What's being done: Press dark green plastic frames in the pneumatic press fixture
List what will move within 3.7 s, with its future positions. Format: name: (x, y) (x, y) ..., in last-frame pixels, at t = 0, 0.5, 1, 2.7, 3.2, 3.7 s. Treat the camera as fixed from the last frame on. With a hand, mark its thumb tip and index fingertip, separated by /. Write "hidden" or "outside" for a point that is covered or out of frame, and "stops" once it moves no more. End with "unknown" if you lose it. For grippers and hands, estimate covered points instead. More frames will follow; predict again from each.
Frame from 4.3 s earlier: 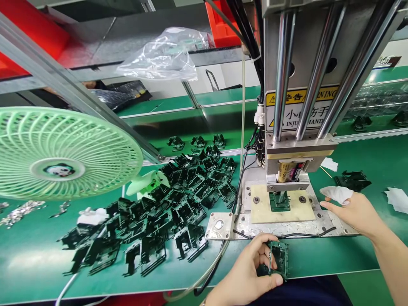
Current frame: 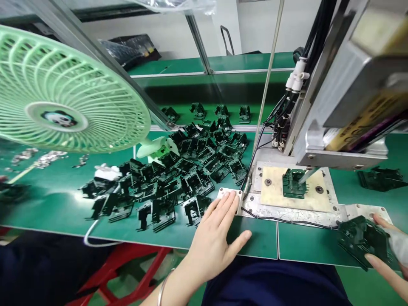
dark green plastic frame: hidden (313, 299) outside hidden hidden hidden
dark green plastic frame: (245, 113) (245, 113) (245, 113) hidden hidden (285, 241)
white wiping cloth: hidden (369, 283) outside hidden hidden (355, 197)
left hand: (244, 233)/(238, 198) outside/(314, 242) (308, 298)/outside unknown

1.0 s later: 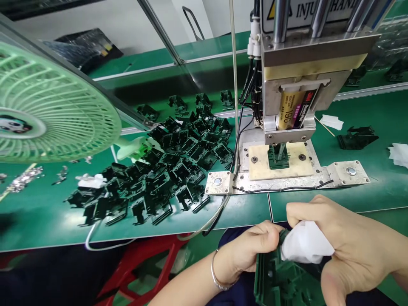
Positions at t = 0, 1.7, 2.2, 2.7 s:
dark green plastic frame: (228, 99) hidden hidden (272, 205)
white wiping cloth: (306, 243) hidden hidden (333, 157)

